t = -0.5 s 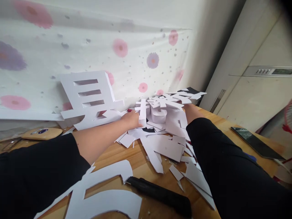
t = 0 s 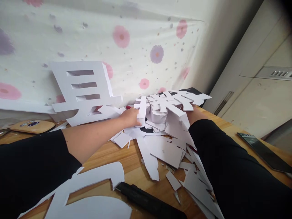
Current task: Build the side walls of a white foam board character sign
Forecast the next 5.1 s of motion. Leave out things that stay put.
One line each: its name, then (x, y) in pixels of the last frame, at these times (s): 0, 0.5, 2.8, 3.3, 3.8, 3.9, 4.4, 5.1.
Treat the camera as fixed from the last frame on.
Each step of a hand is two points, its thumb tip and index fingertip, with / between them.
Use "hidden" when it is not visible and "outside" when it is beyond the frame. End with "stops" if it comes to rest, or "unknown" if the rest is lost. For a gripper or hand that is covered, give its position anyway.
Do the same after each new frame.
3D white foam character with side walls: (151, 113) (157, 116) hidden hidden hidden hidden hidden hidden
white foam sheet with character cutouts: hidden (179, 100) (181, 133) stops
left hand: (141, 126)/(140, 115) (153, 122)/(149, 118) unknown

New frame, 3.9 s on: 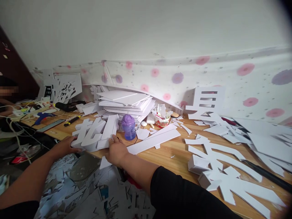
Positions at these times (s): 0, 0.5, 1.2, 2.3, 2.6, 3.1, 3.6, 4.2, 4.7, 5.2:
black utility knife: (268, 175) (268, 175) (268, 175) (268, 175) (268, 175) (268, 175) (268, 175) (268, 175) (263, 169) (257, 160)
small white foam board piece: (105, 162) (114, 162) (259, 176) (231, 158) (233, 159) (243, 163) (257, 173) (231, 158) (234, 139) (233, 144)
left hand: (85, 138)/(81, 141) (113, 158)/(110, 151) (258, 170)/(244, 166) (229, 158)/(231, 159) (232, 160)/(231, 161) (245, 173)/(235, 172) (245, 179)/(247, 183) (229, 158)/(230, 157) (235, 141)/(226, 151) (233, 144)/(233, 148)
right hand: (105, 157)/(109, 140) outside (275, 188)/(264, 183) (242, 164)/(239, 163) (246, 166)/(241, 163) (261, 173)/(252, 170) (286, 184)/(275, 184) (239, 158)/(239, 161) (265, 171)/(266, 170) (266, 163)/(258, 157)

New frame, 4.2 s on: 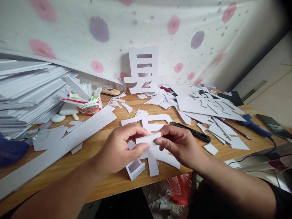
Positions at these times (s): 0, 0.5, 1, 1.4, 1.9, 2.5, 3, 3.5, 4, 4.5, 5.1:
black utility knife: (192, 132) (182, 126) (175, 129) (176, 128) (165, 137) (162, 133) (166, 130) (174, 122) (222, 136) (222, 136) (190, 131)
small white foam board piece: (149, 141) (153, 115) (153, 121) (152, 123) (156, 122) (155, 123) (157, 127) (152, 121) (214, 160) (185, 197) (161, 180)
left hand: (147, 142)/(149, 140) (153, 117)/(146, 133) (151, 122)/(153, 126) (152, 124)/(154, 126) (150, 127)/(147, 137) (149, 127)/(145, 140) (151, 130)/(151, 134) (152, 122)/(146, 142) (214, 163)/(200, 176) (218, 208)/(188, 165) (176, 180)/(173, 165)
right hand: (154, 141)/(156, 141) (182, 129)/(182, 127) (178, 133)/(173, 127) (170, 137)/(171, 130) (170, 140)/(167, 138) (171, 135)/(169, 136) (174, 132)/(172, 132) (174, 126)/(177, 122) (270, 185)/(217, 164) (200, 169)/(183, 164) (192, 141)/(183, 135)

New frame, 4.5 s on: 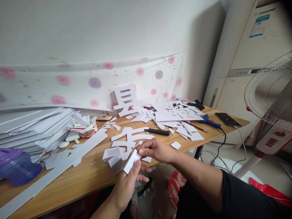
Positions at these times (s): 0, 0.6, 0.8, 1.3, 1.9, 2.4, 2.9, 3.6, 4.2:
black utility knife: (157, 131) (145, 131) (138, 157) (147, 158) (148, 159) (153, 158) (163, 138) (164, 132) (164, 132)
small white foam board piece: (132, 161) (125, 160) (126, 162) (134, 162) (133, 164) (137, 164) (132, 162) (125, 166) (121, 153)
left hand: (139, 156)/(140, 149) (130, 156)/(135, 153) (131, 156)/(135, 156) (136, 158)/(139, 164) (138, 161)/(139, 174) (139, 161)/(140, 170) (139, 160)/(146, 168) (132, 169)/(138, 186) (118, 151)/(119, 153)
right hand: (137, 145)/(138, 149) (149, 138)/(145, 135) (138, 166)/(143, 162) (147, 165)/(155, 162) (146, 166)/(154, 165) (151, 164)/(158, 161) (160, 141)/(165, 141) (127, 161)/(136, 167) (123, 151)/(128, 155)

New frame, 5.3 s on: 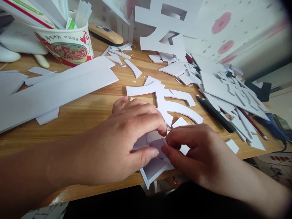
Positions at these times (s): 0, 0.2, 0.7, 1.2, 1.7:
black utility knife: (216, 114) (216, 114) (216, 114) (216, 114) (204, 102)
small white foam board piece: (160, 148) (157, 146) (158, 147) (169, 138) (132, 85)
left hand: (155, 146)/(165, 139) (154, 147)/(163, 144) (154, 146)/(161, 148) (156, 144)/(170, 128) (147, 90)/(144, 88)
right hand: (166, 149)/(177, 165) (166, 153)/(174, 167) (160, 156)/(169, 169) (175, 140)/(189, 158) (221, 104)/(213, 103)

